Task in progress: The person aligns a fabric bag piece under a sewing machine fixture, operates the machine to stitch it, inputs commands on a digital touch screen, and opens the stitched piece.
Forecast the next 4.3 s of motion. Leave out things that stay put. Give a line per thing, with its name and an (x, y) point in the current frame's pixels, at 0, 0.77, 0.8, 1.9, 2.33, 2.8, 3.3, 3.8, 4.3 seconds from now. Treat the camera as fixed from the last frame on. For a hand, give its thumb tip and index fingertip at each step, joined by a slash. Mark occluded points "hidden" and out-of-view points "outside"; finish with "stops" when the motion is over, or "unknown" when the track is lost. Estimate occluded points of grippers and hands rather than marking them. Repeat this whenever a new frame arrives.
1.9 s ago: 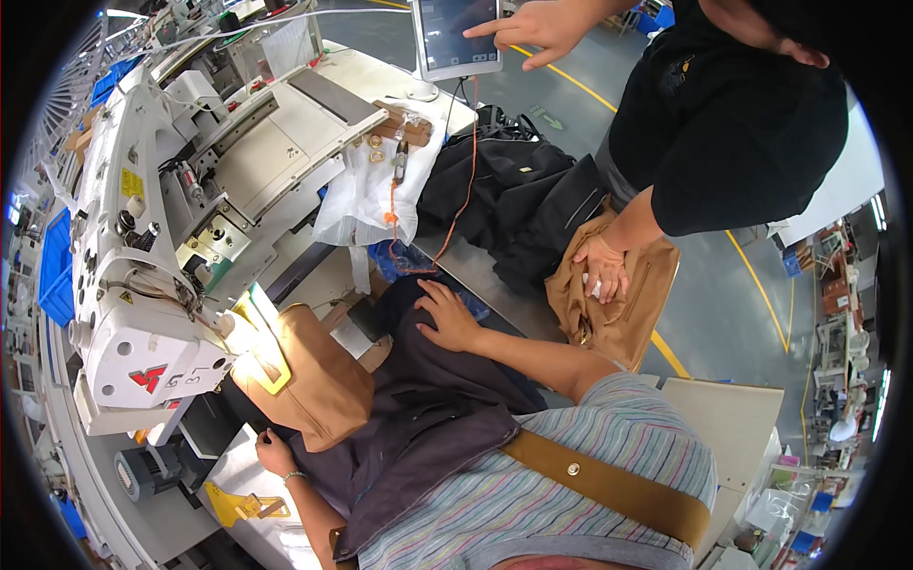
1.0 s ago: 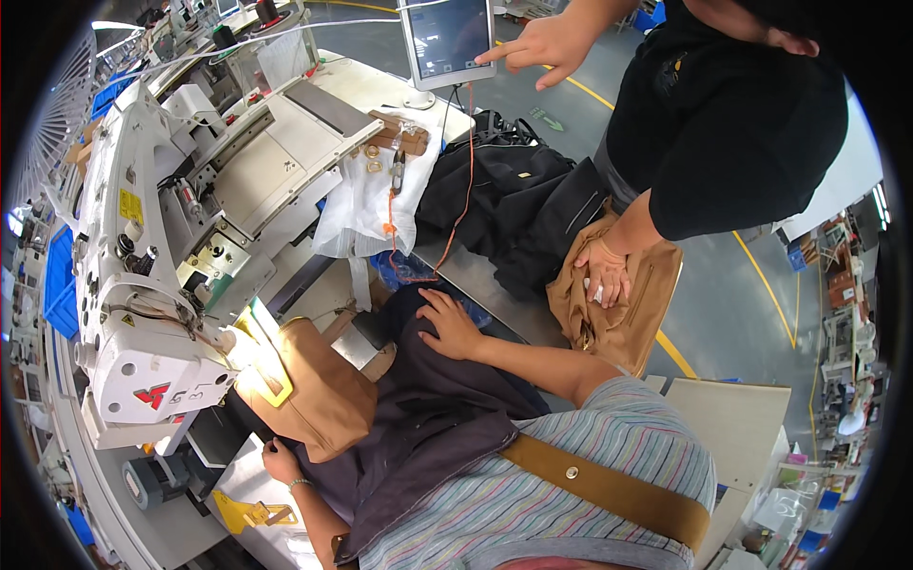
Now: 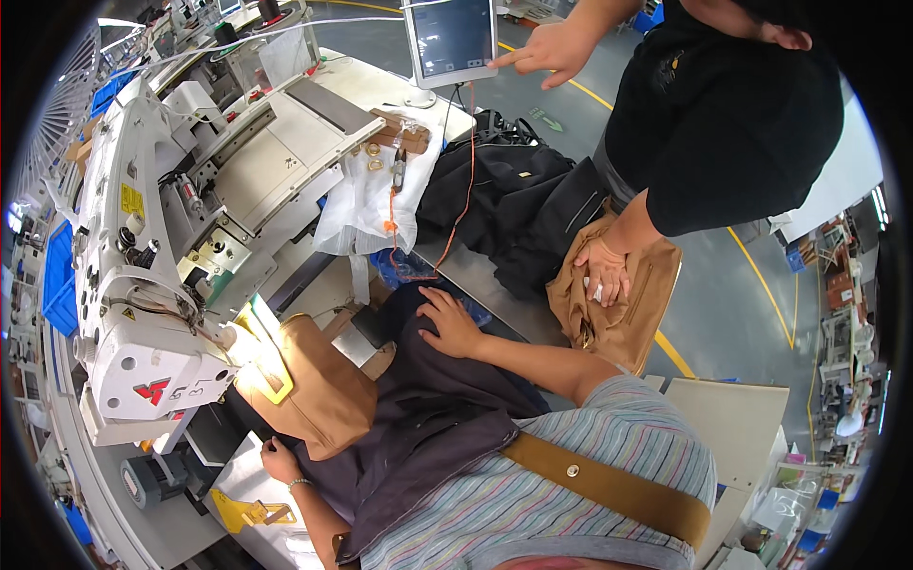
left hand: (273, 437)/(273, 442) (273, 437)/(272, 442) (273, 437)/(272, 442) (273, 437)/(272, 443) (273, 437)/(272, 441) (275, 429)/(274, 433) (287, 428)/(280, 429) (283, 432)/(276, 431) (248, 378)/(252, 385)
right hand: (425, 334)/(422, 314) (425, 333)/(422, 313) (425, 333)/(423, 313) (425, 333)/(423, 314) (425, 332)/(422, 313) (425, 330)/(422, 313) (401, 364)/(393, 354) (402, 359)/(394, 348) (283, 312)/(307, 313)

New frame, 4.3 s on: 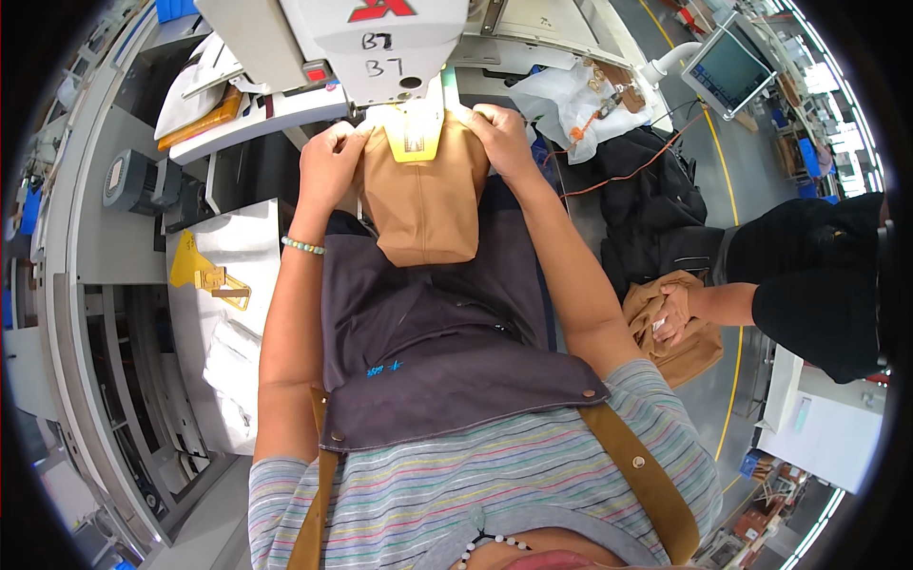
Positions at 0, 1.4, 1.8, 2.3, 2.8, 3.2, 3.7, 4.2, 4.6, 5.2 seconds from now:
tan fabric bag piece: (421, 190) (393, 263) (392, 253) (399, 235) (392, 238) (392, 246) (373, 240) (369, 249) (333, 265) (357, 256)
thread snips with orange cord: (609, 104) (609, 104) (616, 106) (625, 108) (677, 118) (487, 184) (400, 181) (332, 184) hidden hidden
left hand: (363, 132)/(357, 143) (335, 253)/(331, 245) (350, 227)/(336, 206) (341, 193)/(333, 193) (332, 195)/(338, 184) (354, 188)/(356, 179) (320, 182)/(328, 178) (312, 173)/(328, 175) (252, 200)/(272, 219) (274, 197)/(298, 207)
right hand: (461, 108)/(475, 128) (413, 288)/(424, 277) (596, 100)/(591, 99) (612, 98)/(624, 99) (681, 113)/(670, 111) (490, 191)/(478, 168) (368, 188)/(365, 164) (340, 180)/(355, 176) (547, 87)/(543, 71) (520, 128)/(511, 120)

